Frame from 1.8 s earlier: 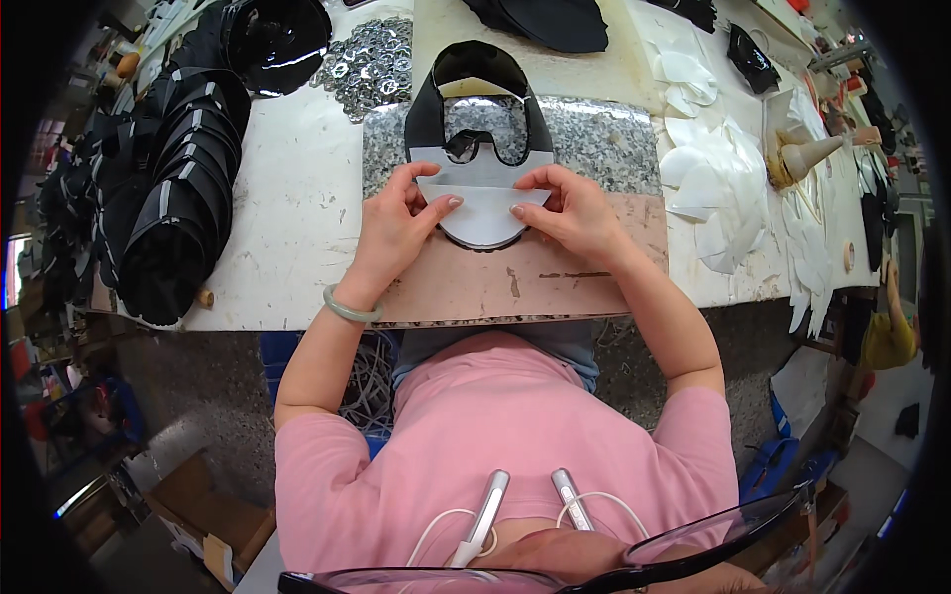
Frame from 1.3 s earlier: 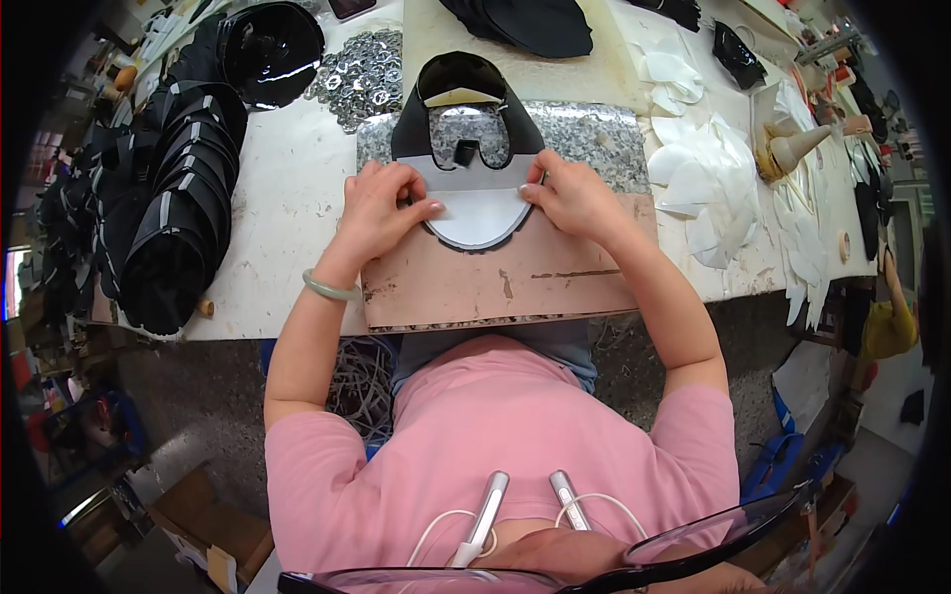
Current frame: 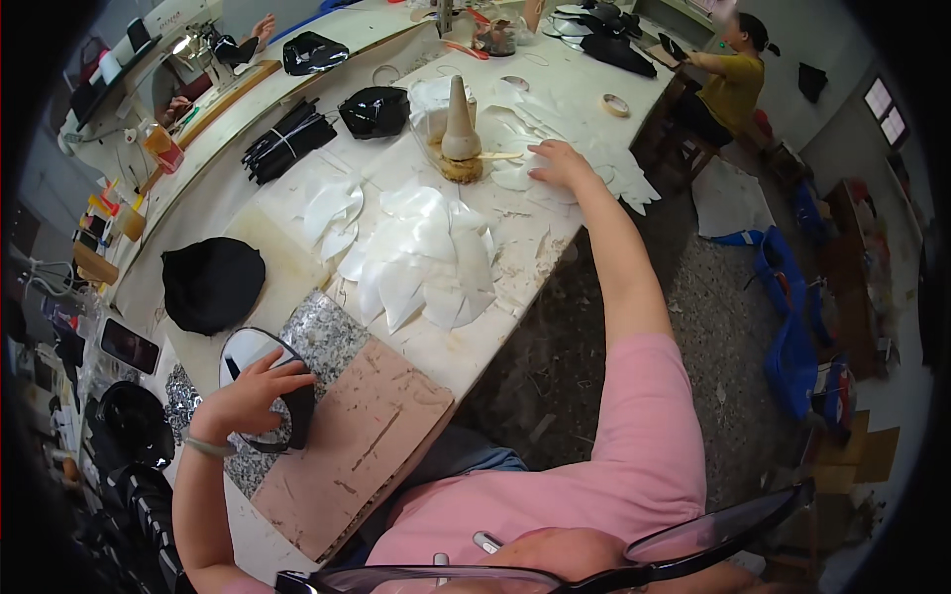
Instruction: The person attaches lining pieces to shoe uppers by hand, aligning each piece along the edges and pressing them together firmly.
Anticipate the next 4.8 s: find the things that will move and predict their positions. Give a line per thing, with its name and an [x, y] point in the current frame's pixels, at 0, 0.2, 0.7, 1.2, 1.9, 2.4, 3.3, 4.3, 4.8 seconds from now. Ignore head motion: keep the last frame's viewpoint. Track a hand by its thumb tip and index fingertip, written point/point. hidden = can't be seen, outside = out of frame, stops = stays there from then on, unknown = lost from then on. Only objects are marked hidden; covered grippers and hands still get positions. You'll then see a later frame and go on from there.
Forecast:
glossy black shoe upper: [273, 398] [274, 393] [274, 393] [274, 393] [274, 393] [239, 377] [237, 360] [245, 382] [254, 401]
white half-round toe reinforcement: [245, 349] [245, 339] [245, 339] [245, 339] [245, 339] [225, 319] [240, 310] [235, 332] [243, 330]
long white heel reinforcement: hidden [563, 156] [684, 156] [439, 347] [334, 378] [293, 409] [284, 405] [293, 439] [305, 462]
left hand: [271, 417]/[310, 382] [279, 389]/[319, 345] [378, 319]/[416, 288] [437, 367]/[442, 353] [294, 439]/[267, 415] [257, 437]/[265, 429] [252, 424]/[256, 440] [296, 469]/[298, 441] [308, 476]/[305, 455]
right hand: [535, 170]/[534, 152] [543, 160]/[549, 152] [715, 180]/[700, 172] [500, 304]/[453, 287] [357, 391]/[347, 360] [307, 418]/[298, 391] [293, 408]/[293, 386] [300, 434]/[292, 403] [292, 455]/[276, 388]

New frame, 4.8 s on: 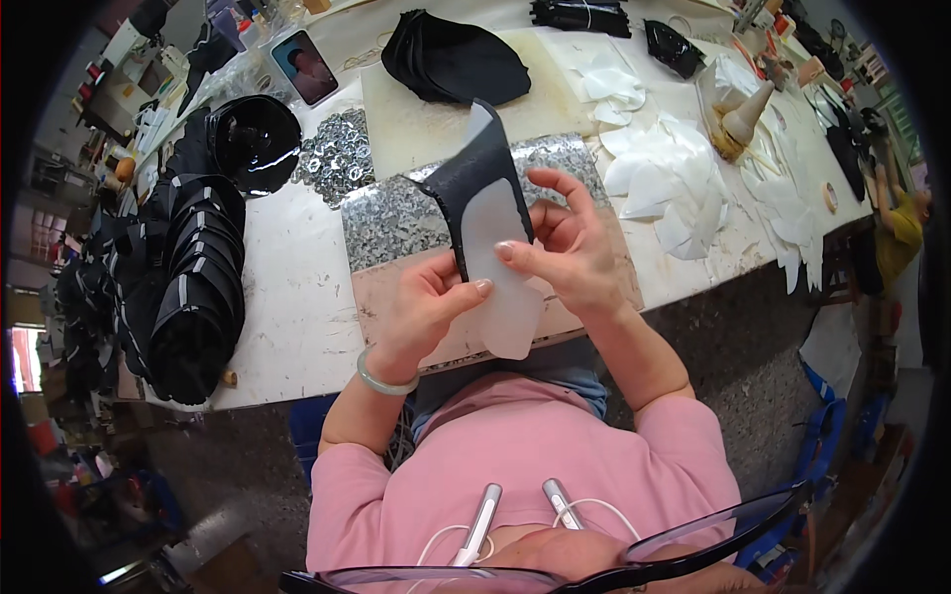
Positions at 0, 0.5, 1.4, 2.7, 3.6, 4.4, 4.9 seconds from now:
glossy black shoe upper: [473, 178] [447, 192] [448, 204] [440, 213] [441, 217] [440, 222] [432, 221]
long white heel reinforcement: [501, 267] [462, 256] [458, 270] [457, 276] [454, 279] [457, 291] [459, 285]
left hand: [488, 284]/[497, 263] [455, 264]/[458, 250] [440, 268]/[456, 263] [462, 285]/[462, 269] [459, 283]/[450, 263] [459, 291]/[460, 271] [455, 279]/[459, 264]
right hand: [507, 250]/[528, 180] [502, 285]/[512, 279] [487, 287]/[498, 285] [493, 290]/[504, 288] [486, 293]/[498, 292] [480, 293]/[493, 290] [473, 291]/[484, 273]

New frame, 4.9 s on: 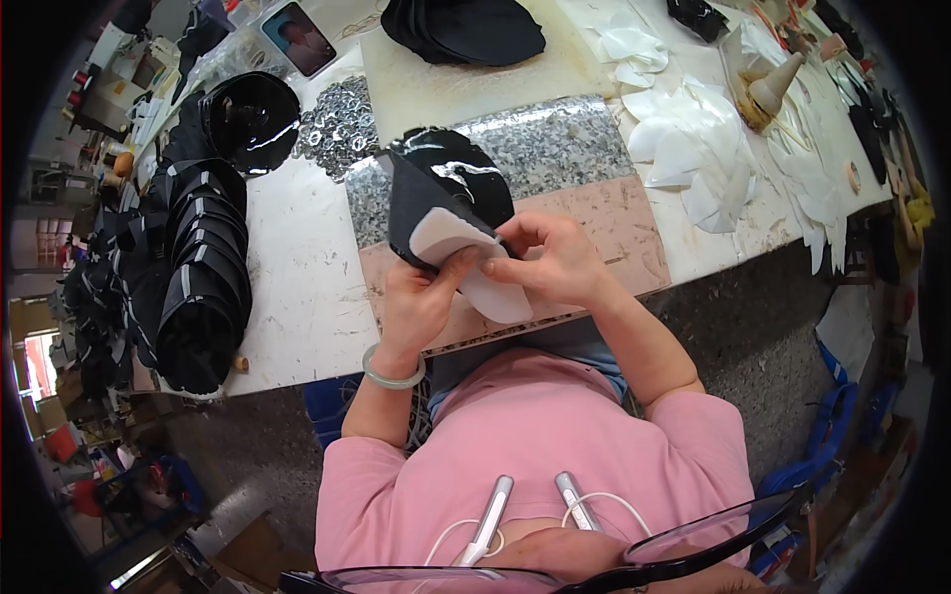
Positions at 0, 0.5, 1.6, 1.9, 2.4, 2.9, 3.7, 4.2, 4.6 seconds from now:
glossy black shoe upper: [443, 190] [444, 184] [462, 176] [445, 183] [486, 212] [472, 228] [412, 232] [379, 222] [379, 222]
white half-round toe reinforcement: hidden hidden hidden hidden [515, 297] [518, 284] [408, 308] [344, 246] [344, 246]
long white heel reinforcement: [473, 261] [456, 226] hidden hidden hidden hidden hidden hidden hidden
black fabric shoe lining: hidden hidden hidden hidden hidden [469, 24] [493, 12] [591, 189] [547, 203]
left hand: [468, 255]/[472, 238] [462, 226]/[471, 227] [420, 202]/[420, 155] [426, 216]/[391, 149] [445, 231]/[453, 217] [454, 271]/[450, 254] [402, 174]/[418, 143] [466, 199]/[488, 161] [533, 224]/[599, 200]
right hand: [488, 267]/[500, 247] [483, 221]/[487, 205] [536, 185]/[512, 115] [564, 179]/[532, 110] [561, 127]/[549, 95] [506, 30]/[524, 11] outside [620, 143]/[631, 104] [589, 202]/[541, 129]

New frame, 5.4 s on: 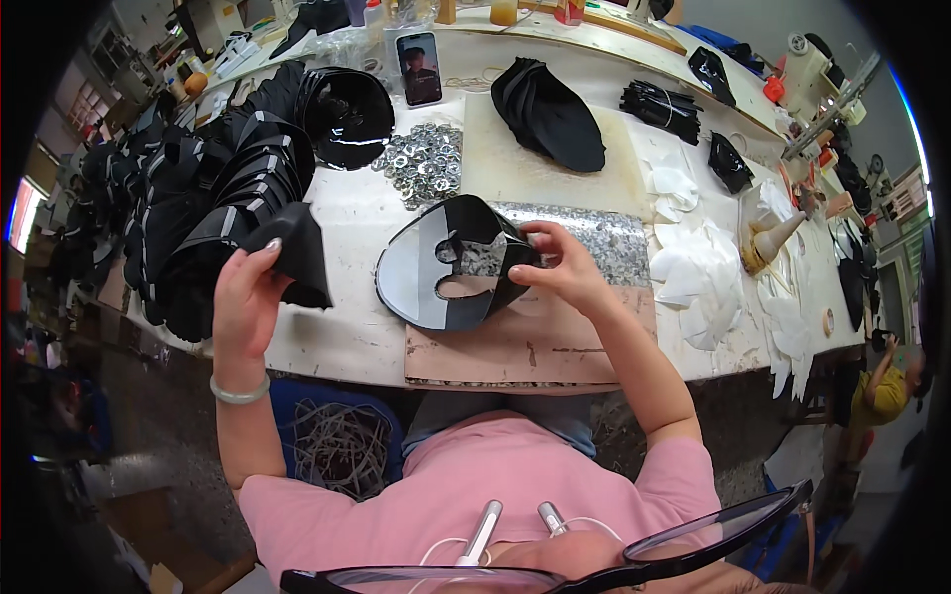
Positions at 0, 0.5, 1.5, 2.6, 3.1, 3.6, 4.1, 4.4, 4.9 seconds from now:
glossy black shoe upper: [456, 264] [647, 188] [652, 248] [665, 231] [633, 257] [623, 257] [615, 253] [596, 271] [550, 291]
black fabric shoe lining: [291, 255] [468, 218] [532, 232] [552, 254] [538, 251] [539, 255] [534, 253] [531, 257] [576, 319]
left hand: [267, 245]/[280, 234] [468, 187]/[478, 183] [574, 227]/[583, 228] [574, 252]/[587, 253] [588, 267]/[608, 270] [594, 270]/[617, 272] [608, 282]/[621, 275] [566, 327]/[579, 297] [502, 362]/[526, 321]
right hand: [516, 271]/[526, 232] [620, 245]/[653, 185] [712, 265]/[718, 215] [652, 268]/[685, 245] [634, 297]/[657, 259] [633, 291]/[650, 249] [626, 293]/[645, 248] [586, 335]/[614, 264] [556, 364]/[573, 323]

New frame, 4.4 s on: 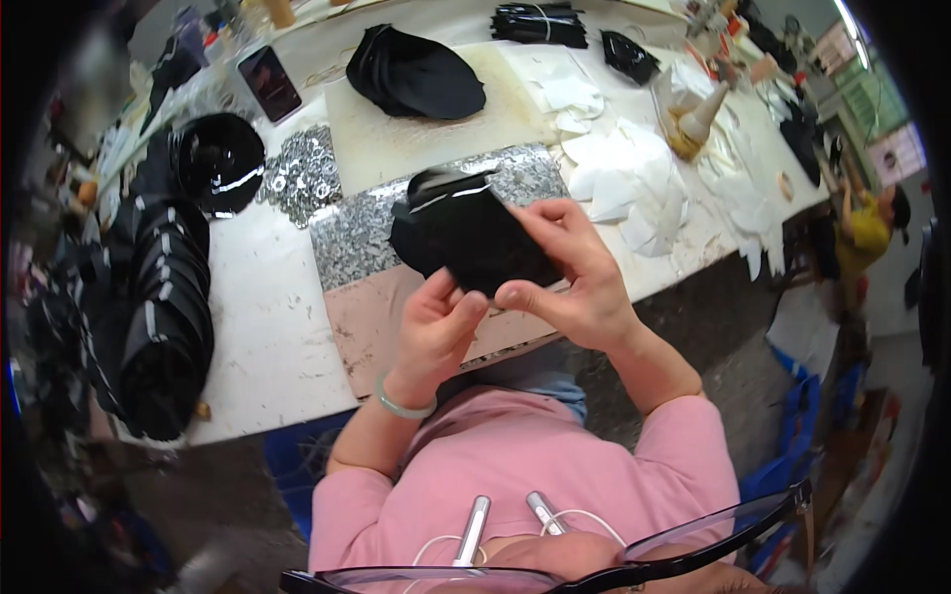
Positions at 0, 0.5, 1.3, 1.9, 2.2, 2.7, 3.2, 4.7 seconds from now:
glossy black shoe upper: [478, 235] [440, 269] [430, 264] [433, 249] [431, 261] [444, 256] [445, 264] [420, 288]
black fabric shoe lining: [416, 238] [492, 282] [485, 269] [500, 262] [501, 279] [494, 265] [494, 277] [462, 254]
left hand: [482, 297]/[490, 257] [428, 357]/[442, 303] [423, 351]/[432, 292] [456, 337]/[460, 296] [460, 337]/[464, 293] [469, 336]/[466, 289] [478, 351]/[477, 311] [390, 327]/[427, 292]
right hand: [505, 299]/[511, 211] [483, 342]/[490, 289] [473, 348]/[493, 317] [505, 330]/[515, 302] [499, 330]/[509, 269] [498, 334]/[504, 282] [495, 342]/[485, 255] [479, 335]/[461, 298]

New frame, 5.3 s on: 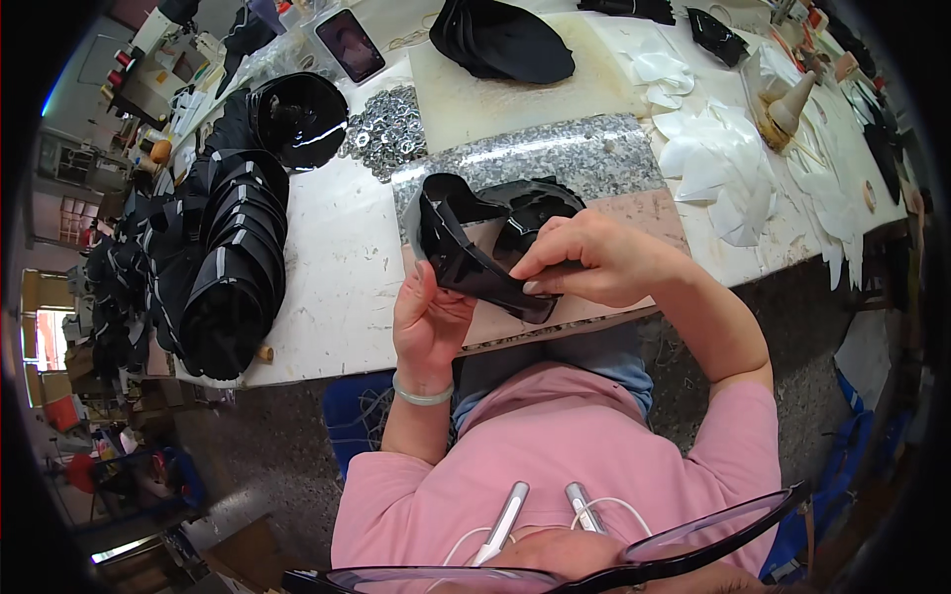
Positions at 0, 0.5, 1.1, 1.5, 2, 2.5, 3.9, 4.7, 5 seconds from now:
glossy black shoe upper: [478, 255] [499, 248] [558, 266] [597, 282] [616, 294] [621, 299] [587, 166] [575, 201] [554, 151]
black fabric shoe lining: [528, 215] [534, 220] [619, 280] [649, 311] [662, 330] [662, 334] hidden hidden hidden
left hand: [411, 268]/[440, 240] [449, 266]/[471, 233] [576, 341]/[593, 314] [599, 356]/[614, 336] [614, 356]/[624, 336] [622, 356]/[632, 339] [561, 161]/[575, 146] [552, 164]/[562, 155] [534, 162]/[549, 147]
right hand: [534, 292]/[517, 277] [558, 287]/[565, 266] [616, 371]/[630, 354] [631, 389]/[644, 382] [640, 389]/[648, 383] [638, 372]/[648, 374] [587, 149]/[615, 163] [572, 163]/[587, 164] [579, 181]/[599, 168]

